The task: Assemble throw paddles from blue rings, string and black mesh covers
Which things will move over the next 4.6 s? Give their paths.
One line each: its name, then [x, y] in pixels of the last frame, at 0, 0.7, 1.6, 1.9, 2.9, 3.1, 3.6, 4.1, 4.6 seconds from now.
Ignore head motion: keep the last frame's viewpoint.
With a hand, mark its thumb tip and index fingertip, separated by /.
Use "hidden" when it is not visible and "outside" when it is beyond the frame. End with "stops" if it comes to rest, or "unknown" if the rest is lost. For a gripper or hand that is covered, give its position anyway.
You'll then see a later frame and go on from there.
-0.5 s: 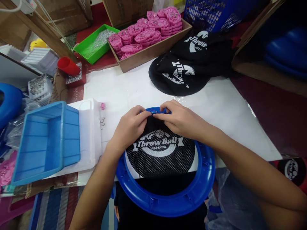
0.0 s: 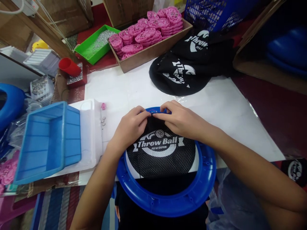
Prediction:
blue plastic ring: [166, 162] [166, 162] [165, 161] [158, 143] [154, 154] [154, 157] [155, 155] stops
black mesh Throw Ball cover: [160, 146] [160, 146] [159, 146] [156, 137] [152, 146] [151, 146] [151, 151] stops
left hand: [145, 117]/[152, 117] [145, 117]/[152, 117] [145, 117]/[152, 118] [142, 122]/[148, 117] [161, 172]/[161, 165] [154, 173]/[158, 169] [153, 186]/[159, 188] [154, 186]/[159, 187] [157, 200]/[162, 198]
right hand: [166, 117]/[152, 117] [166, 118]/[153, 117] [165, 118]/[151, 117] [160, 101]/[150, 101] [167, 170]/[161, 168] [170, 172]/[164, 171] [174, 187]/[171, 194] [176, 186]/[173, 194] [176, 188]/[176, 196]

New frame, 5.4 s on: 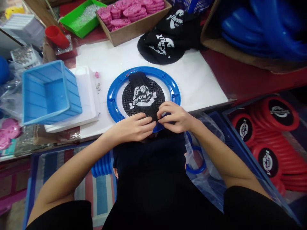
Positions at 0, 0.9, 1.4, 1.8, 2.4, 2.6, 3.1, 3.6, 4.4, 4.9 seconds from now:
blue plastic ring: [144, 100] [144, 101] [156, 114] [156, 114] [156, 110] stops
black mesh Throw Ball cover: [143, 97] [142, 97] [154, 108] [152, 108] [152, 102] stops
left hand: [151, 130]/[151, 134] [163, 141]/[162, 138] [146, 92]/[145, 93] [141, 89]/[141, 92] [139, 79]/[142, 81] [141, 78]/[143, 81] [142, 77]/[143, 79] [142, 76]/[145, 77] [149, 80]/[149, 80] [146, 77]/[144, 77]
right hand: [162, 121]/[160, 127] [169, 111]/[168, 99] [171, 86]/[162, 83] [146, 92]/[143, 92] [146, 77]/[149, 78] [147, 77]/[149, 77] [151, 74]/[149, 77] stops

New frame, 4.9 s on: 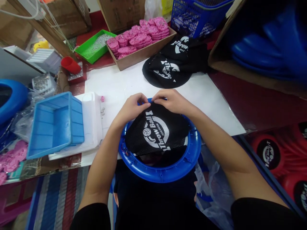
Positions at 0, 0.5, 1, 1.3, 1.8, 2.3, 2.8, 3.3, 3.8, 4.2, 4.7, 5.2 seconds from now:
blue plastic ring: [160, 141] [160, 141] [160, 141] [160, 141] [159, 142] [159, 142] [155, 136] [147, 125] [141, 119] [144, 119] [135, 113] [133, 121]
black mesh Throw Ball cover: [156, 130] [156, 129] [157, 130] [156, 130] [156, 131] [156, 131] [151, 128] [145, 118] [141, 114] [145, 114] [137, 110] [137, 116]
left hand: [150, 105]/[148, 104] [148, 104]/[151, 104] [145, 103]/[150, 105] [146, 103]/[150, 105] [145, 104]/[150, 106] [149, 105]/[151, 107] [142, 103]/[144, 103] [155, 143]/[152, 142] [147, 130]/[148, 128] [151, 137]/[151, 132] unknown
right hand: [155, 101]/[152, 103] [157, 100]/[152, 104] [157, 100]/[152, 104] [159, 101]/[152, 105] [157, 101]/[152, 104] [159, 103]/[149, 105] [166, 95]/[158, 99] [160, 135]/[159, 137] [153, 124]/[149, 122] [159, 125]/[152, 126] [153, 122]/[153, 119] [153, 126]/[152, 124]

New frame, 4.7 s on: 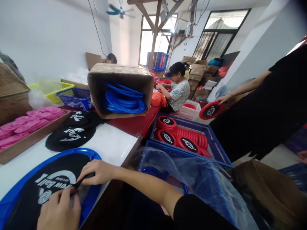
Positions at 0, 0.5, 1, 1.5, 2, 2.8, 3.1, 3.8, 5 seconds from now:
blue plastic ring: [48, 195] [43, 207] [49, 203] [46, 208] [46, 206] [59, 194] [59, 196] [60, 194] [60, 200]
black mesh Throw Ball cover: [50, 188] [49, 195] [54, 193] [54, 197] [54, 193] [58, 189] [58, 192] [59, 191] [62, 191]
right hand: [79, 184]/[78, 183] [78, 188]/[78, 187] [80, 192]/[80, 193] [80, 192]/[79, 194] [81, 193]/[80, 196] [83, 198]/[84, 199] [88, 199]/[88, 201] [90, 196]/[93, 196] [92, 194]/[96, 194]

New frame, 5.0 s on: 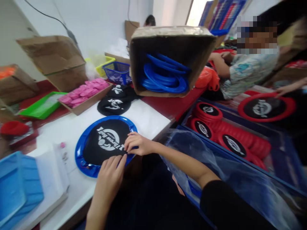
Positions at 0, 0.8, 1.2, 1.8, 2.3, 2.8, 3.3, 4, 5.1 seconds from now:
blue plastic ring: [106, 146] [109, 144] [109, 143] [110, 143] [109, 144] [124, 155] [131, 160] [130, 162] [135, 178]
black mesh Throw Ball cover: [107, 141] [107, 140] [108, 140] [108, 140] [107, 141] [121, 153] [128, 157] [127, 159] [132, 174]
left hand: [121, 160]/[126, 155] [125, 154]/[127, 153] [125, 153]/[127, 153] [126, 153]/[127, 153] [102, 175]/[103, 170] [103, 167]/[100, 167] [104, 155]/[104, 154] [102, 159]/[102, 160] [103, 166]/[105, 166]
right hand: [126, 151]/[129, 152] [127, 152]/[129, 152] [127, 151]/[129, 152] [127, 152]/[129, 153] [130, 151]/[130, 154] [130, 187]/[125, 190] [111, 142]/[111, 143] [110, 147]/[107, 152] [110, 162]/[108, 164]

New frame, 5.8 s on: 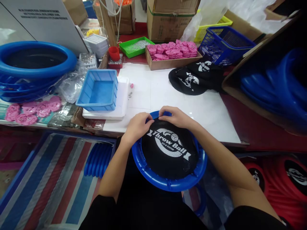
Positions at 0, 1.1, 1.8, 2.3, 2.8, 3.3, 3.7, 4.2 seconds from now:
left hand: [152, 120]/[152, 122] [149, 117]/[154, 117] [150, 117]/[155, 119] [156, 114]/[156, 118] [151, 115]/[152, 117] [159, 117]/[162, 118] [159, 114]/[163, 117] [158, 113]/[161, 116]
right hand: [159, 118]/[160, 118] [161, 114]/[158, 115] [161, 114]/[157, 115] [161, 114]/[158, 115] [166, 115]/[161, 117] [167, 117]/[165, 116] [168, 116]/[168, 119] [168, 114]/[169, 117]

